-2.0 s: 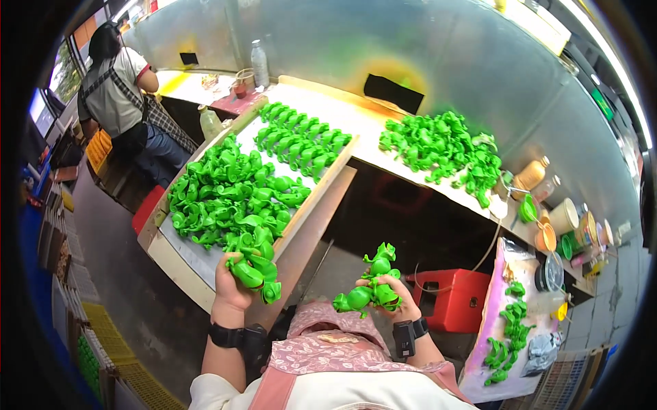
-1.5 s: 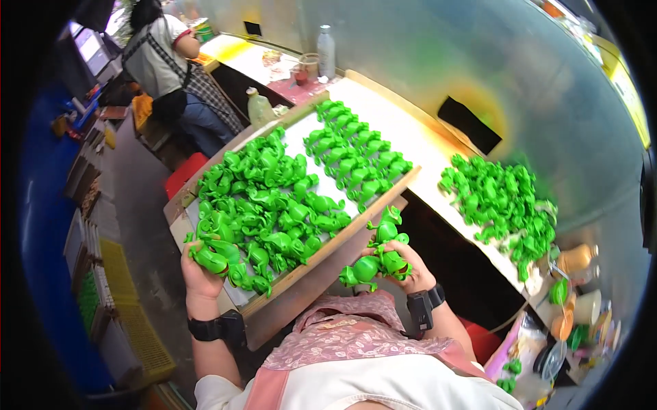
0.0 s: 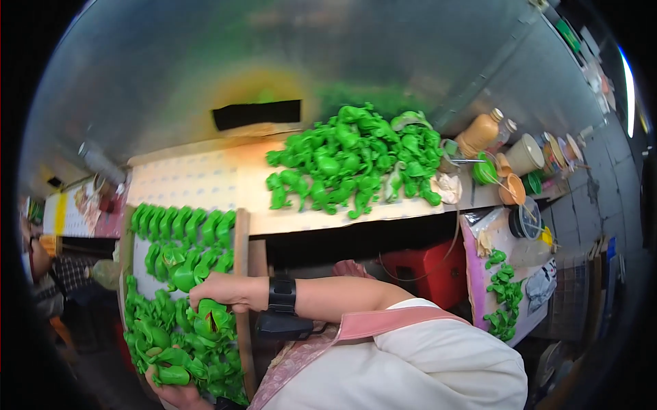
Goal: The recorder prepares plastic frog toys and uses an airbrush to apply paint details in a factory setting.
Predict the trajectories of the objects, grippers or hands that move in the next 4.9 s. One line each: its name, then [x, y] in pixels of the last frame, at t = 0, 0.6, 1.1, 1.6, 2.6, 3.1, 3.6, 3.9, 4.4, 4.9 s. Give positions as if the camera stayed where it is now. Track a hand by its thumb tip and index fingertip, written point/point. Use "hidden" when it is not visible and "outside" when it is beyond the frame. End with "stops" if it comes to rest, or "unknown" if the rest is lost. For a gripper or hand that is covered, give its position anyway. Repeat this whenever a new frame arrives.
bunch of green plastic frogs: [174, 367] [276, 249] [201, 366] [177, 381] [175, 374] hidden hidden hidden hidden hidden
bunch of green plastic frogs: [203, 299] [329, 221] [236, 295] [169, 360] [175, 348] hidden hidden hidden hidden hidden
wooden tray of frogs: [185, 302] [185, 302] [185, 302] [185, 302] [185, 302] [185, 302] [194, 308] [194, 310] [193, 319] [202, 304]
left hand: [151, 366]/[155, 349] [248, 232]/[264, 220] [178, 370]/[179, 360] [163, 382]/[163, 375] [177, 367]/[165, 370] [180, 376]/[166, 376] outside outside outside unknown
right hand: [193, 303]/[193, 302] [325, 197]/[318, 199] [216, 280]/[216, 290] [163, 366]/[167, 362] [172, 350]/[170, 327] [182, 340]/[182, 326] [236, 242]/[235, 237] [243, 195]/[244, 190] [241, 181]/[243, 181] [247, 182]/[249, 182]

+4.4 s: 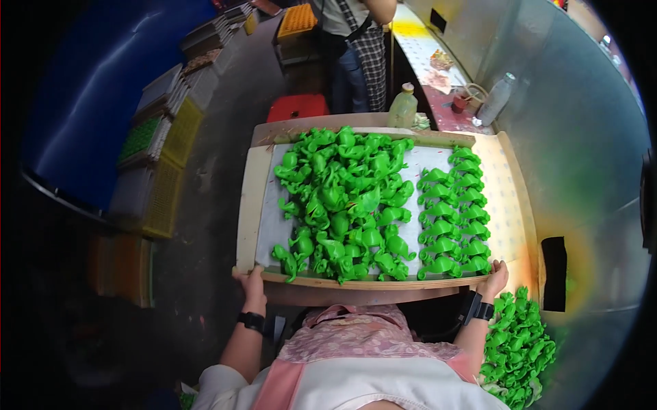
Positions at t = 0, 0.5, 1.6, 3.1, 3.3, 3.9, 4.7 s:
wooden tray of frogs: [366, 205] [374, 209] [409, 208] stops
green plastic frog toy: hidden hidden [364, 204] [393, 218] [421, 261] [498, 350] [506, 359]
right hand: [504, 262]/[500, 261] [503, 268]/[501, 267] [483, 245]/[485, 241] [410, 213]/[410, 207] [449, 265]/[442, 257] outside outside

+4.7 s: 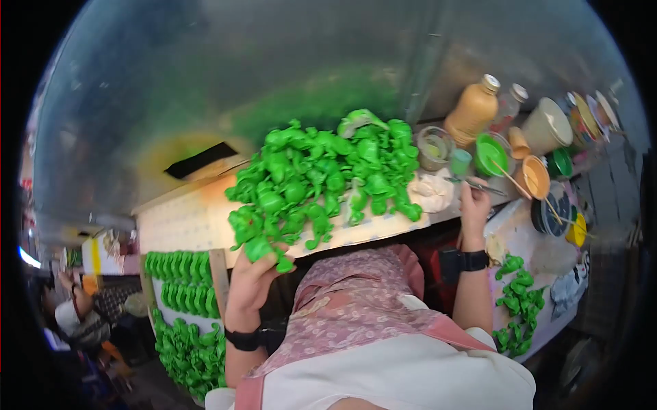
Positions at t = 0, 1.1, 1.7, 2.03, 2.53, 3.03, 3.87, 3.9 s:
green plastic frog toy: [262, 249] [229, 217] [188, 217] [178, 222] [182, 211] [184, 208] [194, 201] [195, 201]
airbrush with green paint cup: [470, 180] [489, 187] [198, 158] [204, 155] [215, 156] [218, 157] [215, 163] [214, 163]
left hand: [272, 253]/[270, 235] [246, 233]/[234, 219] [198, 233]/[184, 227] [186, 234]/[171, 229] [188, 222]/[190, 214] [192, 219]/[199, 214] [196, 212]/[209, 205] [197, 212]/[210, 205]
right hand: [463, 182]/[466, 180] [475, 177]/[475, 182] [178, 153]/[188, 163] [184, 154]/[195, 159] [197, 151]/[206, 156] [200, 152]/[209, 155] [196, 160]/[207, 163] [195, 161]/[207, 164]

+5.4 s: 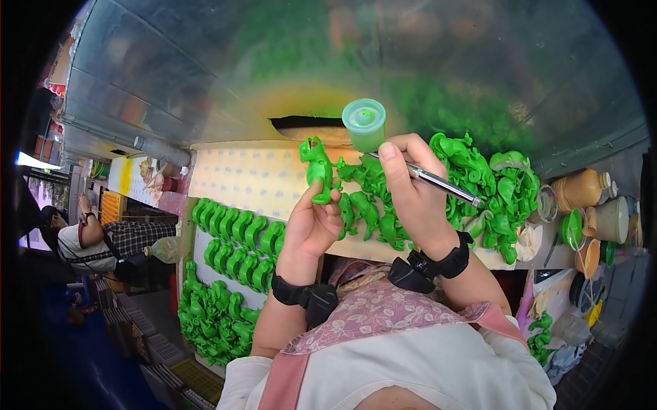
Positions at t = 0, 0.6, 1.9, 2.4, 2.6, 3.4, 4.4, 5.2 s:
green plastic frog toy: [318, 169] [349, 191] [304, 187] [307, 180] [311, 178] hidden [318, 170] [319, 171]
airbrush with green paint cup: [404, 167] [390, 146] [381, 146] [394, 156] [396, 162] [396, 180] [412, 176] [416, 175]
left hand: [313, 181]/[333, 179] [345, 214]/[355, 201] [288, 203]/[288, 190] [289, 191]/[291, 185] [293, 189]/[293, 183] unknown
right hand: [383, 151]/[384, 158] [383, 144]/[374, 143] [366, 139]/[364, 146] [378, 138]/[376, 145] [378, 146]/[376, 153] [378, 159]/[377, 163] [390, 158]/[388, 163] [394, 157]/[391, 165]

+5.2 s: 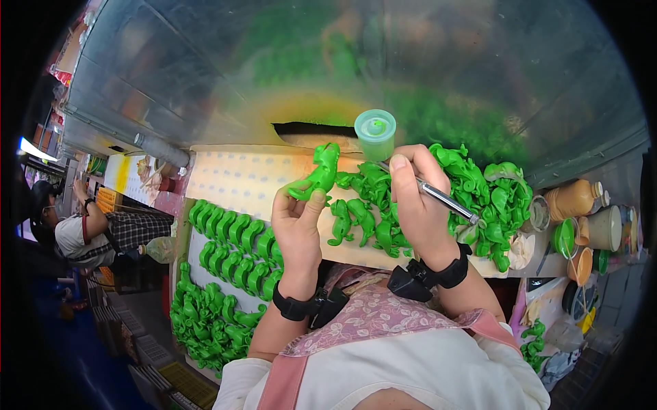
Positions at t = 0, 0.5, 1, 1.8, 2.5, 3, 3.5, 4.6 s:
airbrush with green paint cup: [415, 181] [412, 186] [412, 190] [417, 177] [412, 192] [420, 198] [432, 189] [440, 180]
right hand: [395, 164]/[391, 171] [395, 164]/[390, 171] [393, 169]/[390, 174] [401, 158]/[397, 164] [399, 166]/[395, 171] [406, 173]/[402, 176] [418, 164]/[413, 169] [425, 157]/[418, 161]

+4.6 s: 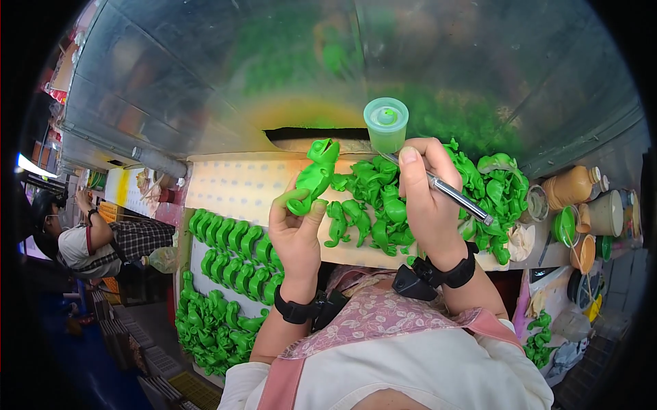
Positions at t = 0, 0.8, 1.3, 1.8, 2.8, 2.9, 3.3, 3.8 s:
airbrush with green paint cup: [424, 176] [417, 193] [424, 181] [411, 186] [413, 179] [423, 173] [407, 156] [361, 169]
right hand: [406, 154]/[401, 158] [400, 167]/[397, 170] [407, 158]/[404, 164] [393, 164]/[398, 172] [389, 162]/[395, 172] [397, 156]/[402, 166] [392, 150]/[389, 152] [342, 182]/[338, 177]

